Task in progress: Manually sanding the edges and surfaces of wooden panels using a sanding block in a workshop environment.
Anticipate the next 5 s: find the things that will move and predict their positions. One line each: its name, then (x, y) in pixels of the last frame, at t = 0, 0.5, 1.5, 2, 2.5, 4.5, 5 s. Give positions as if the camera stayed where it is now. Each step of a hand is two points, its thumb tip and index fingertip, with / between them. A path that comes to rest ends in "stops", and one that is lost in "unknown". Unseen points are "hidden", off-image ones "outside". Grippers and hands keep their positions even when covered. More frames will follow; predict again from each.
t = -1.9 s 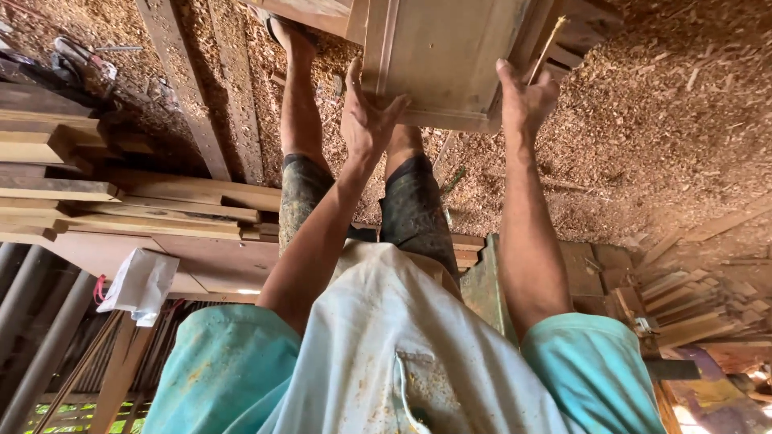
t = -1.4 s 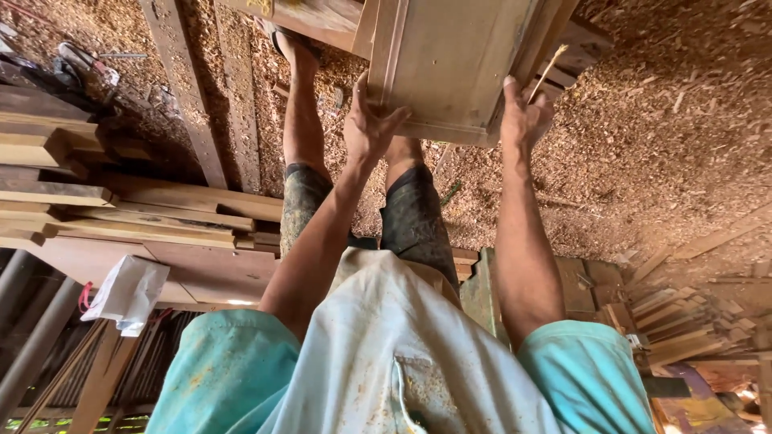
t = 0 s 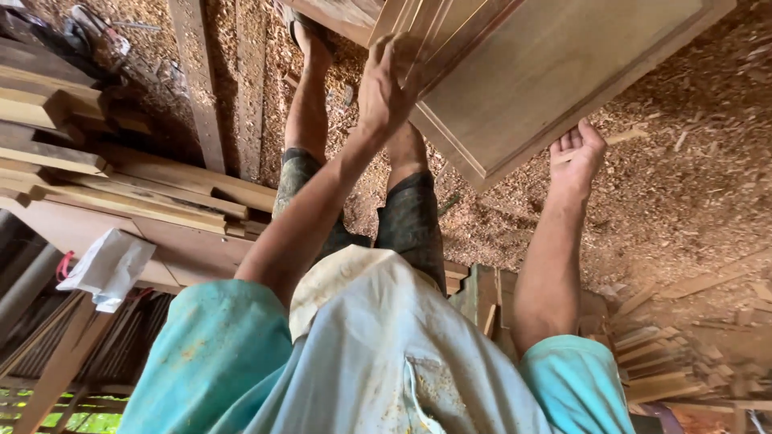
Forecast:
thin wooden putty stick: (613, 140) (566, 80) outside outside outside hidden hidden
framed wooden door panel: (561, 60) (563, 36) outside outside outside hidden hidden
left hand: (418, 59)/(401, 33) (457, 57)/(445, 37) outside outside outside (326, 164)/(287, 137) (327, 167)/(289, 141)
right hand: (581, 120)/(582, 121) (588, 101)/(581, 107) outside outside outside outside outside

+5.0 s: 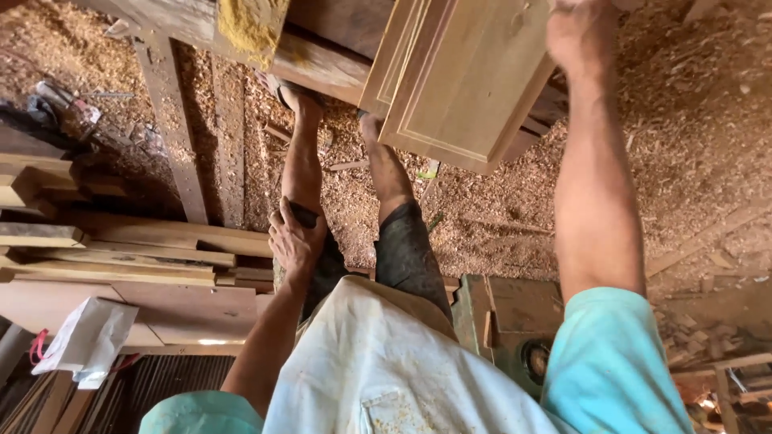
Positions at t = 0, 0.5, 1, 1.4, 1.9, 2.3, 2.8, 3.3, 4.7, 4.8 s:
thin wooden putty stick: hidden hidden hidden hidden hidden hidden (507, 132) (480, 153) (435, 128) (437, 133)
left hand: (320, 217)/(280, 198) (322, 214)/(282, 197) (322, 213)/(283, 196) (323, 214)/(283, 196) (323, 215)/(285, 195) (325, 212)/(286, 195) (331, 218)/(296, 195) stops

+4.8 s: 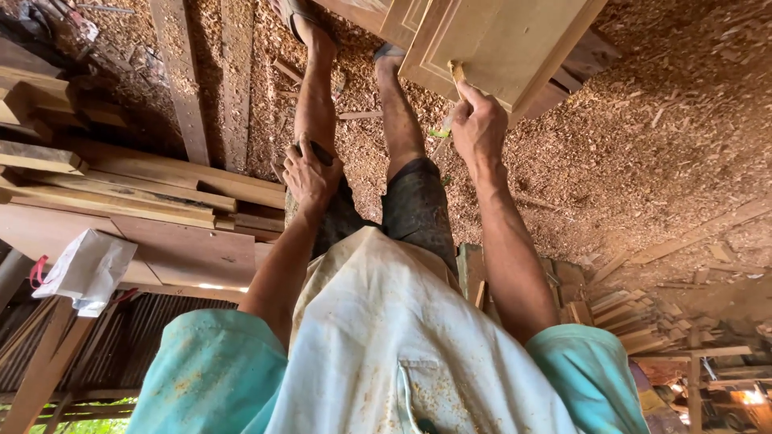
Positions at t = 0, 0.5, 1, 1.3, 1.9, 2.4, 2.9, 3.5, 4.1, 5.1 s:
thin wooden putty stick: (458, 77) (465, 73) (462, 71) (462, 81) (479, 93) (480, 97) (502, 105) (498, 110) (522, 98) (553, 140)
framed wooden door panel with a knot: (507, 34) (507, 34) (507, 34) (507, 34) (507, 34) (507, 34) (507, 34) (507, 34) (515, 14) outside
left hand: (335, 159)/(300, 132) (336, 159)/(301, 133) (339, 159)/(302, 135) (338, 162)/(304, 137) (337, 164)/(305, 138) (338, 164)/(306, 139) (337, 163)/(305, 138) (336, 163)/(305, 138) (416, 69)/(392, 46) (467, 63)/(472, 41)
right hand: (463, 102)/(460, 79) (468, 98)/(466, 76) (473, 94)/(463, 74) (470, 105)/(460, 90) (480, 118)/(476, 100) (482, 124)/(479, 104) (504, 123)/(497, 107) (502, 123)/(496, 107) (519, 124)/(524, 104) (546, 148)/(556, 133)

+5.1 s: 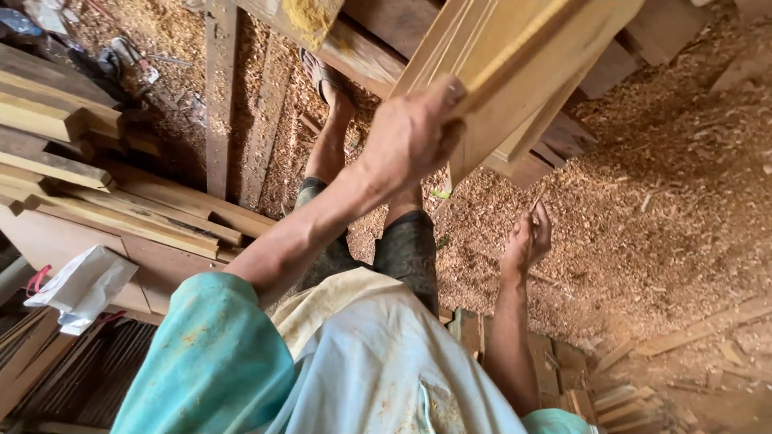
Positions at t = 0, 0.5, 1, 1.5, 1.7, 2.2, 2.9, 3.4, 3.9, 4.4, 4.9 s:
thin wooden putty stick: (536, 205) (542, 229) (532, 174) (521, 107) (531, 109) (544, 94) (548, 103) (534, 106) (525, 107) (435, 69) (476, 84)
framed wooden door panel with a knot: (537, 72) (546, 118) (496, 102) (488, 99) stops
left hand: (450, 124)/(453, 108) (444, 200)/(440, 201) (404, 156)/(402, 157) (348, 226)/(332, 186) (346, 220)/(329, 187) (341, 216)/(329, 185) (339, 216)/(327, 186) (340, 217)/(329, 187) (340, 216)/(330, 187) (335, 216)/(328, 187) (322, 212)/(314, 186)
right hand: (529, 211)/(539, 199) (540, 219)/(527, 213) (527, 186)/(536, 171) (521, 124)/(526, 107) (539, 123)/(534, 105) (553, 112)/(540, 96) (549, 116)/(540, 101) (545, 121)/(539, 104) (529, 126)/(528, 109) (438, 95)/(438, 70) (348, 27)/outside

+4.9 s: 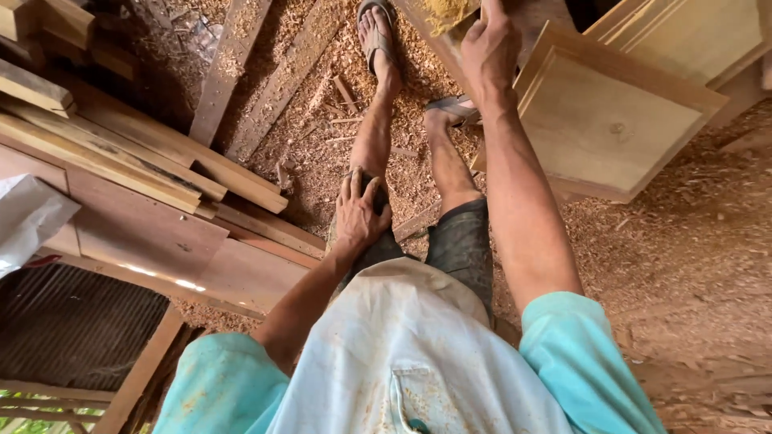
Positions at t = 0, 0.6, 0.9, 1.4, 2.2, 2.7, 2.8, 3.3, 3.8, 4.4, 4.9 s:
thin wooden putty stick: (591, 121) (613, 142) (588, 153) (611, 134) (601, 151) (613, 139) (601, 149) (622, 151) (637, 129) (651, 176) (659, 183)
framed wooden door panel with a knot: (609, 121) (609, 121) (609, 121) (609, 121) (609, 121) (609, 121) (609, 121) (609, 121) (609, 121) (609, 121) (591, 113)
left hand: (388, 209)/(380, 178) (384, 203)/(378, 175) (387, 205)/(381, 175) (385, 207)/(380, 176) (387, 206)/(382, 176) (389, 206)/(383, 175) (389, 206)/(383, 176) (390, 205)/(383, 176) (391, 205)/(383, 175) (394, 184)/(385, 168) (497, 68)/(475, 43)
right hand: (490, 27)/outside (602, 151)/(613, 135) (588, 166)/(590, 150) (611, 151)/(612, 131) (607, 161)/(599, 152) (614, 159)/(611, 141) (605, 170)/(600, 151) (633, 170)/(622, 150) (636, 150)/(627, 134) (631, 189)/(641, 178) (647, 184)/(637, 187)

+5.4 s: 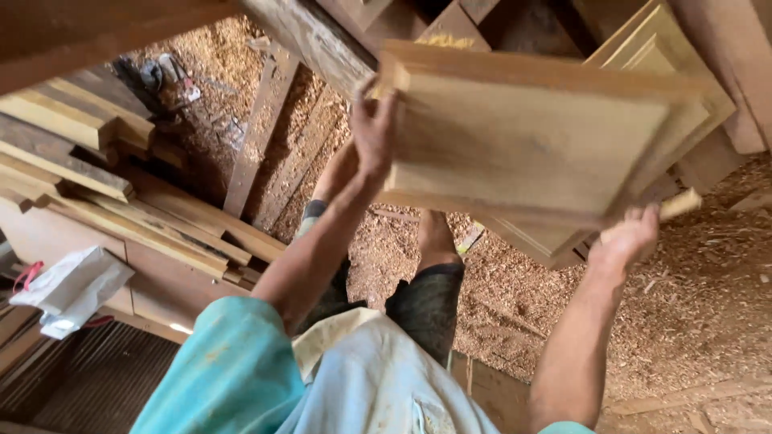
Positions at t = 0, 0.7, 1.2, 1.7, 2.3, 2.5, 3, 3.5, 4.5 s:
thin wooden putty stick: (673, 207) (467, 70) (566, 266) (587, 257) (652, 318) (590, 299) (554, 293) (608, 280) (570, 161)
framed wooden door panel with a knot: (531, 139) (320, 16) hidden hidden hidden hidden hidden hidden hidden
framed wooden door panel: (669, 90) (669, 90) (669, 90) (595, 228) (657, 264) (661, 253) (519, 180) (563, 208) (556, 222)
left hand: (395, 94)/(379, 75) outside (371, 236)/(362, 211) (478, 217)/(475, 193) (560, 254)/(562, 225) (629, 238)/(626, 171) (472, 140)/(471, 131) (505, 196)/(496, 173) (480, 232)/(468, 238)
right hand: (651, 205)/(645, 215) (468, 109)/(466, 115) (548, 272)/(540, 270) (576, 258)/(562, 262) (607, 305)/(611, 314) (556, 302)/(552, 315) (539, 308)/(520, 314) (585, 292)/(607, 273) (574, 179)/(573, 159)

